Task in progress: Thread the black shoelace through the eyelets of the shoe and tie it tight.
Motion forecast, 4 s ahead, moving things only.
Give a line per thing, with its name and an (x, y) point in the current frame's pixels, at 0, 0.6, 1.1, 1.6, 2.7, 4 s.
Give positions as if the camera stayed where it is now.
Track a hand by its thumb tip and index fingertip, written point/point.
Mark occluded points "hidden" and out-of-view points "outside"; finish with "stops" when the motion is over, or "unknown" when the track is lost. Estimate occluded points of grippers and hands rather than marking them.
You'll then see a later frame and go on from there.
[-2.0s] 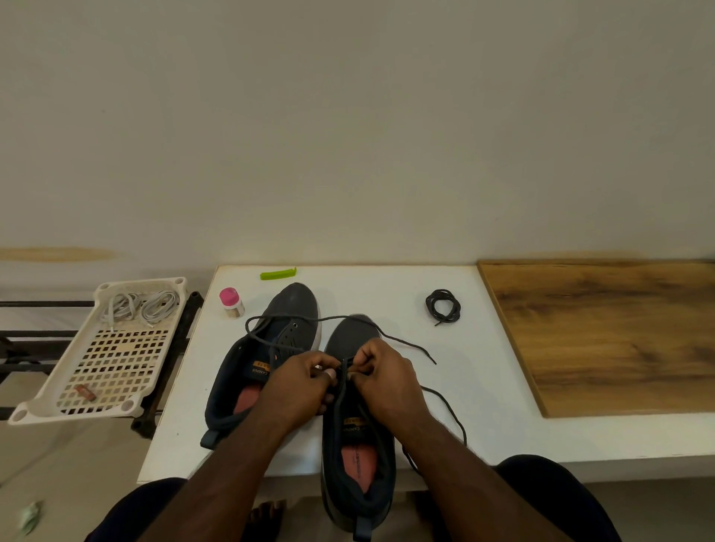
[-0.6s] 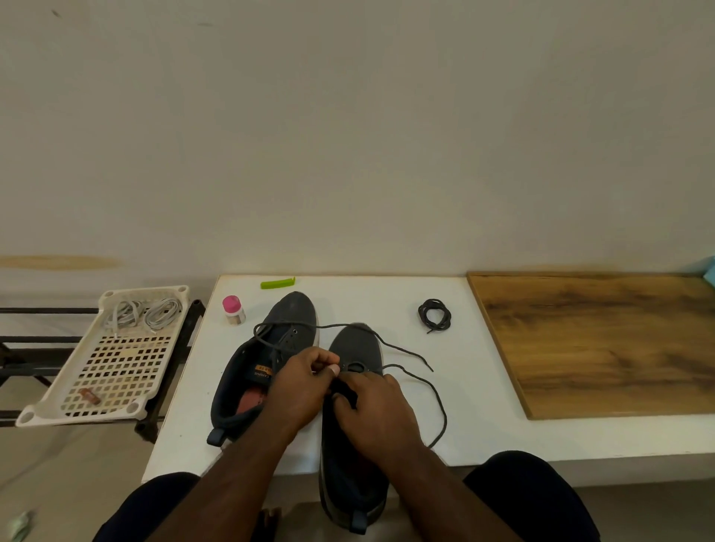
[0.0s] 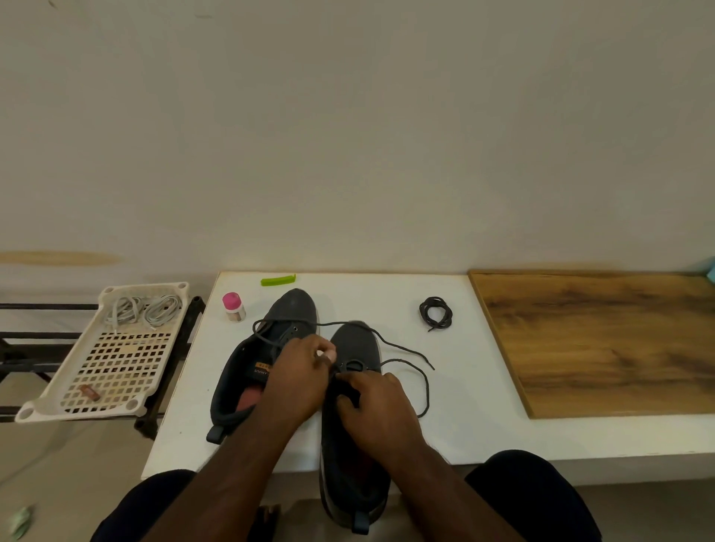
left hand: (324, 349)/(333, 351) (327, 358)/(325, 373) (336, 365)/(340, 367) (324, 350)/(328, 366) (333, 356)/(329, 370) (333, 368)/(326, 384)

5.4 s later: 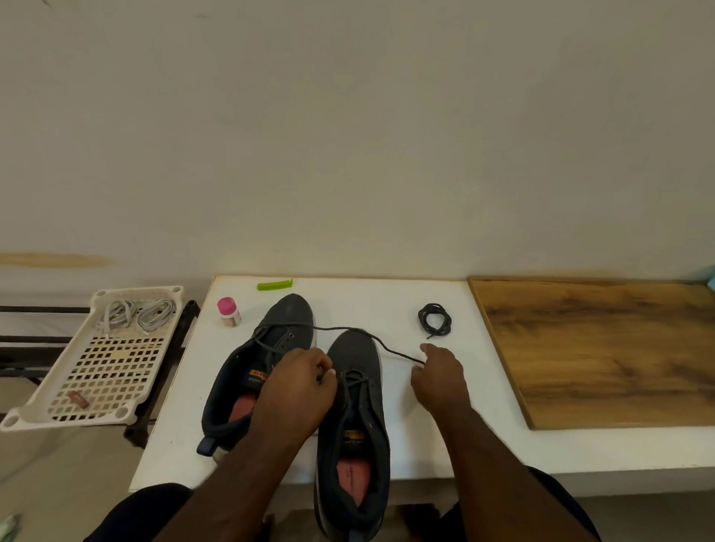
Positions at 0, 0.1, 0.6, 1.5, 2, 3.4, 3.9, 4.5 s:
black shoelace: (333, 341) (333, 342) (339, 341) (341, 364) (329, 362) (322, 368) stops
left hand: (331, 367)/(332, 368) (331, 367)/(332, 374) (338, 354)/(341, 315) (349, 374)/(353, 375) (358, 384)/(359, 386) (353, 387)/(362, 399) (349, 388)/(362, 398) (351, 385)/(360, 393)
right hand: (419, 367)/(424, 347) (420, 369)/(418, 355) (352, 348)/(348, 337) (371, 385)/(381, 391) (381, 392)/(381, 398) (384, 387)/(377, 395) (382, 386)/(376, 396) (381, 384)/(372, 391)

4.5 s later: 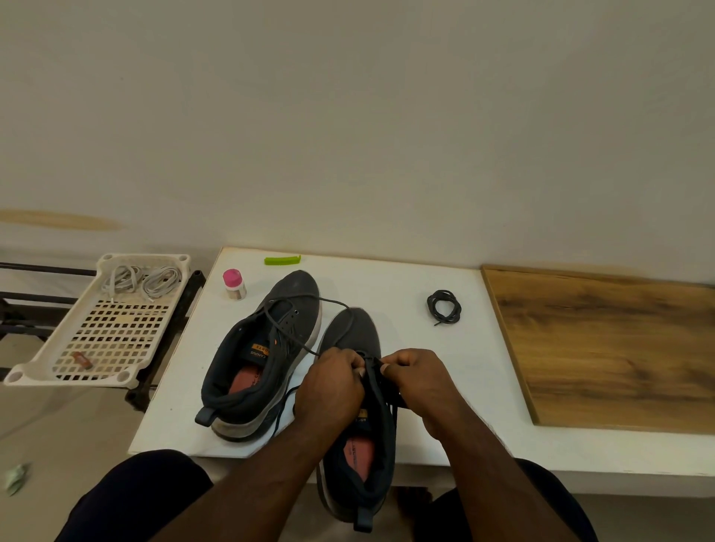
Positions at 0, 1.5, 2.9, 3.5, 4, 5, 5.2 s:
dark grey sneaker: (359, 417) (357, 417) (354, 405) (353, 403) stops
black shoelace: (324, 348) (336, 351) (348, 346) (357, 349) (371, 347) (387, 337) (388, 336)
left hand: (354, 366)/(363, 375) (354, 366)/(363, 357) (351, 399)/(384, 361) (355, 399)/(379, 364) stops
right hand: (385, 368)/(375, 375) (376, 368)/(372, 367) (395, 345)/(392, 349) (378, 357)/(376, 349) (382, 345)/(379, 346) (384, 337)/(388, 327) (390, 333)/(388, 329)

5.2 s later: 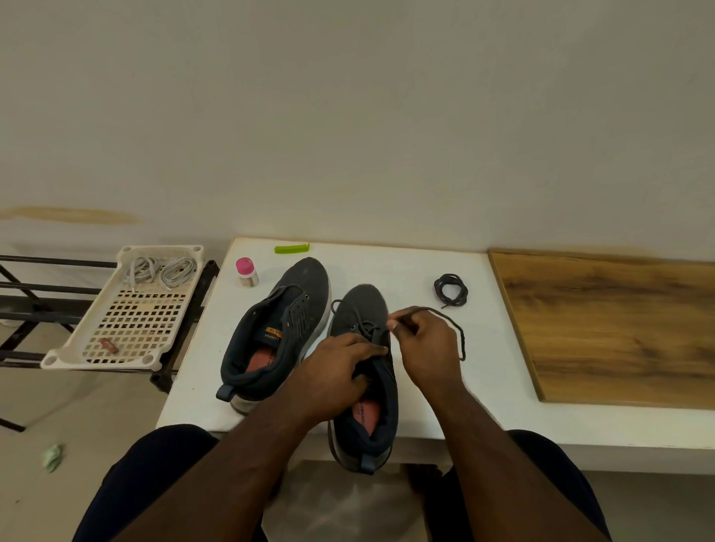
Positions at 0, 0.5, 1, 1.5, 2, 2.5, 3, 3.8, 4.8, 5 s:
black shoelace: (394, 317) (405, 308) (407, 309) (365, 330) (363, 336) (391, 335) (387, 339) (375, 333) (364, 339) (363, 339)
left hand: (363, 374)/(382, 342) (363, 374)/(383, 343) (363, 373)/(383, 344) (336, 295)/(354, 296) (366, 332)/(362, 320) (374, 323)/(380, 322) (365, 342)/(371, 340) (362, 337)/(364, 334) (341, 343)/(349, 346) (342, 345)/(350, 343)
right hand: (397, 314)/(395, 311) (410, 299)/(409, 296) (427, 291)/(427, 286) (360, 353)/(388, 370) (375, 329)/(383, 349) (415, 313)/(396, 300) (401, 334)/(385, 336) (384, 328)/(373, 323) (368, 340)/(364, 340) (366, 341)/(362, 337)

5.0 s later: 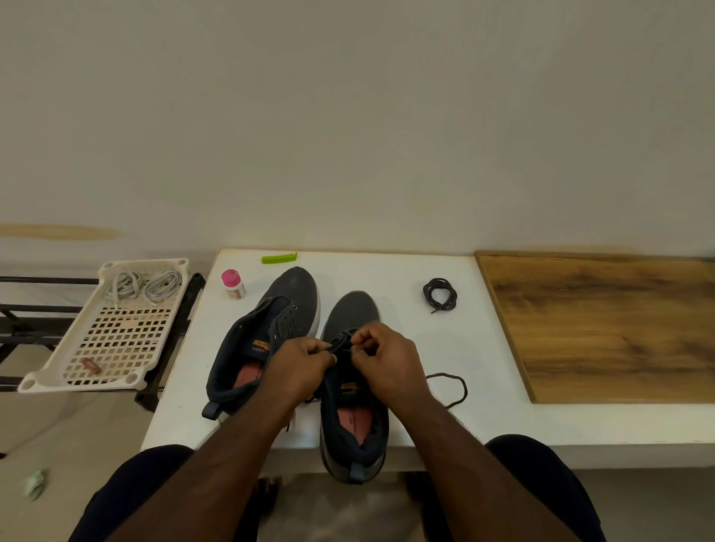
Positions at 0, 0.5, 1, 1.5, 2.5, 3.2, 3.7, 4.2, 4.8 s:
black shoelace: (353, 348) (350, 348) (346, 349) (343, 349) (332, 347) (321, 342) (326, 346) (333, 352) (318, 350)
left hand: (332, 356)/(340, 353) (330, 347)/(337, 354) (321, 352)/(336, 356) (325, 345)/(339, 345) (295, 314)/(307, 316) (291, 306)/(301, 311) (309, 318)/(316, 331) (325, 349)/(332, 355) (281, 311)/(296, 308)
right hand: (356, 350)/(352, 346) (352, 350)/(350, 345) (350, 347)/(349, 343) (353, 348)/(352, 343) (334, 380)/(336, 352) (332, 381)/(335, 352) (332, 381)/(335, 352) (333, 380)/(332, 360) (333, 381)/(336, 353)

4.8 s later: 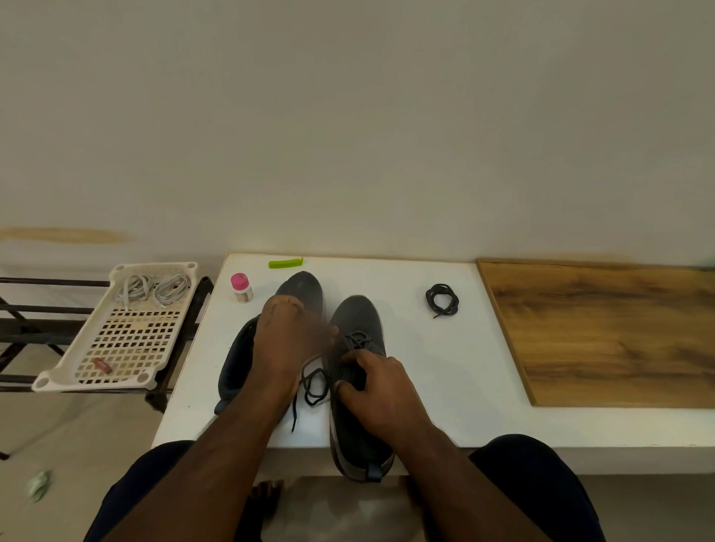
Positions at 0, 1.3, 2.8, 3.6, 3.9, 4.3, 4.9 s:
black shoelace: (326, 351) (343, 355) (357, 341) (350, 335) (346, 337) (351, 347) (352, 348)
left hand: (291, 313)/(306, 310) (319, 347)/(326, 353) (356, 331)/(364, 320) (352, 322)/(361, 307) (343, 328)/(353, 321) (357, 353)/(362, 357) (361, 357)/(362, 363)
right hand: (340, 381)/(342, 354) (362, 360)/(353, 353) (343, 372)/(329, 367) (362, 334)/(355, 336) (385, 343)/(385, 333) (367, 368)/(377, 365) (378, 363)/(371, 362)

